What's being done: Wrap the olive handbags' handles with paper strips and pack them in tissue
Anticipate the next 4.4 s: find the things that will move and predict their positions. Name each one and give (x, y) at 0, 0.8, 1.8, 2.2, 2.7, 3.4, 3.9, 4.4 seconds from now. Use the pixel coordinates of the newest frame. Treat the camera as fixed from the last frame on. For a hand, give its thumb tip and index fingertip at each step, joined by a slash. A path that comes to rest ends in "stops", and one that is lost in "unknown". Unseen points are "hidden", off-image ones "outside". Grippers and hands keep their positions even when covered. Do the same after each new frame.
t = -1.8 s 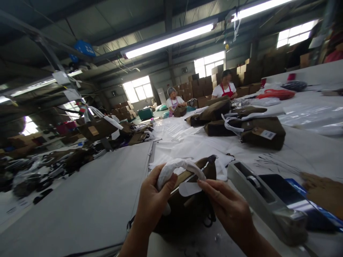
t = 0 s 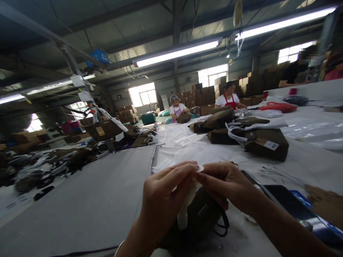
olive handbag with wrapped handles: (197, 218) (182, 208) (219, 200) (175, 197) (170, 185) (169, 188) (176, 187) (172, 190)
white serrated paper strip: (197, 170) (163, 155) (197, 215) (154, 190) (180, 179) (164, 160) (159, 181) (153, 189)
white serrated paper strip: hidden hidden hidden hidden (207, 179) (211, 180) (214, 182) (218, 184)
left hand: (192, 178)/(201, 169) (165, 150)/(156, 140) (196, 191)/(196, 192) (158, 165)/(154, 153) (176, 179)/(185, 176) (159, 151)/(155, 145) (163, 179)/(149, 164) (163, 205)/(157, 194)
right hand: (196, 176)/(202, 190) (194, 193)/(191, 195) (203, 232)/(197, 224) (231, 194)/(226, 197) (215, 186)/(214, 184) (214, 185)/(211, 179) (211, 193)/(209, 189) (239, 224)/(232, 219)

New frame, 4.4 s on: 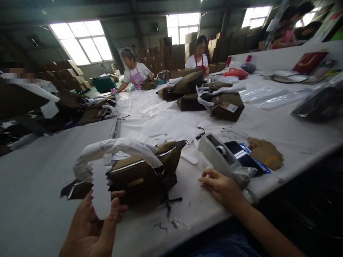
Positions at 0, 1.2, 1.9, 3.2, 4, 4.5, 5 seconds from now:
olive handbag with wrapped handles: (134, 177) (137, 182) (131, 175) (129, 174) stops
white serrated paper strip: (101, 186) (125, 239) (112, 162) (128, 178) (128, 176) (131, 179) (127, 174)
left hand: (119, 204)/(110, 190) (175, 204)/(174, 223) (166, 166)/(158, 166) (162, 172)/(156, 165) (162, 172)/(155, 165) (163, 174)/(156, 164) (150, 169)/(152, 167)
right hand: (204, 184)/(199, 180) (189, 206)/(182, 198) (174, 175)/(172, 176) (176, 171)/(175, 171) (174, 168)/(173, 169) (171, 170)/(171, 171) (172, 167)/(169, 167)

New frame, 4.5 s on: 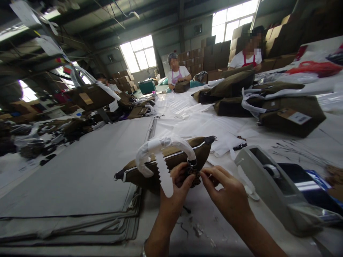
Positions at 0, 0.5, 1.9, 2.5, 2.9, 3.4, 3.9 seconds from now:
left hand: (193, 176)/(187, 165) (182, 167)/(183, 166) (200, 176)/(202, 175) (198, 177)/(198, 168) (198, 177)/(198, 167) (195, 176)/(194, 165) (198, 178)/(187, 165)
right hand: (202, 174)/(202, 175) (204, 172)/(201, 171) (205, 174)/(205, 174) (203, 175)/(203, 173) (202, 175)/(202, 174) (198, 175)/(198, 177) (207, 144)/(210, 134)

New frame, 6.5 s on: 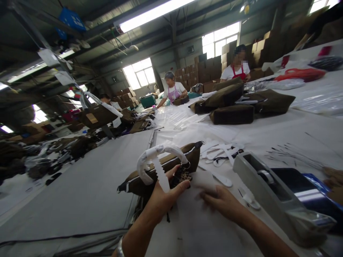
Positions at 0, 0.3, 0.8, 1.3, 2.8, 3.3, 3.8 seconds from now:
olive handbag with wrapped handles: (160, 171) (161, 173) (161, 175) (161, 175) (161, 179) stops
white serrated paper strip: (160, 171) (161, 178) (163, 180) (165, 183) (172, 191) stops
white tissue sheet: (199, 200) (201, 204) (200, 194) (197, 189) (198, 206) (191, 195) (188, 184)
left hand: (185, 179)/(179, 166) (184, 182)/(179, 168) (186, 190)/(186, 177) (178, 189)/(170, 182) (193, 194)/(185, 181) (184, 195)/(177, 177) (193, 198)/(182, 177)
right hand: (199, 194)/(197, 196) (198, 185)/(190, 187) (196, 180)/(187, 175) (192, 181)/(187, 176) (195, 182)/(195, 177) (187, 181)/(195, 192) (188, 183)/(191, 193)

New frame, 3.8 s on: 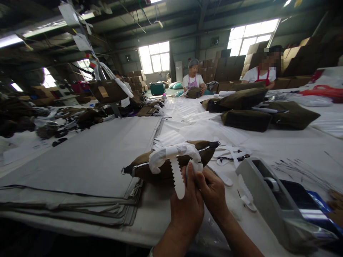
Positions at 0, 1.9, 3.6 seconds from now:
olive handbag with wrapped handles: (168, 162) (162, 165) (164, 163)
white serrated paper strip: (177, 174) (166, 172) (175, 169)
white tissue sheet: (195, 173) (189, 188) (190, 181)
left hand: (196, 186)/(189, 165) (192, 175)/(188, 171) (195, 176)/(193, 172)
right hand: (196, 172)/(196, 182) (303, 205)/(299, 206) (197, 175)/(201, 150)

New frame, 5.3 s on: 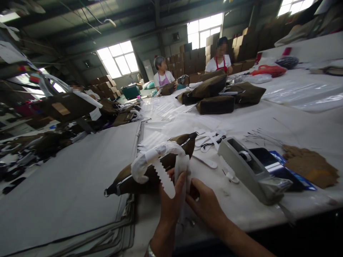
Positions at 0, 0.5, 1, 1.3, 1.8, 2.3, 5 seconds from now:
olive handbag with wrapped handles: (150, 170) (151, 169) (149, 172) (146, 173) (143, 178) hidden hidden
white serrated paper strip: (163, 176) (167, 180) (163, 182) (162, 183) (160, 181) hidden hidden
white tissue sheet: (182, 184) (181, 190) (178, 184) (177, 182) (175, 180) hidden hidden
left hand: (184, 172)/(180, 170) (176, 180)/(176, 175) (177, 200)/(169, 192) (174, 197)/(166, 190) (171, 195)/(163, 189) unknown
right hand: (184, 193)/(188, 194) (180, 195)/(184, 201) (219, 183)/(217, 176) (280, 168)/(270, 174) (297, 179)/(289, 175) (288, 192)/(286, 194) (305, 154)/(297, 156)

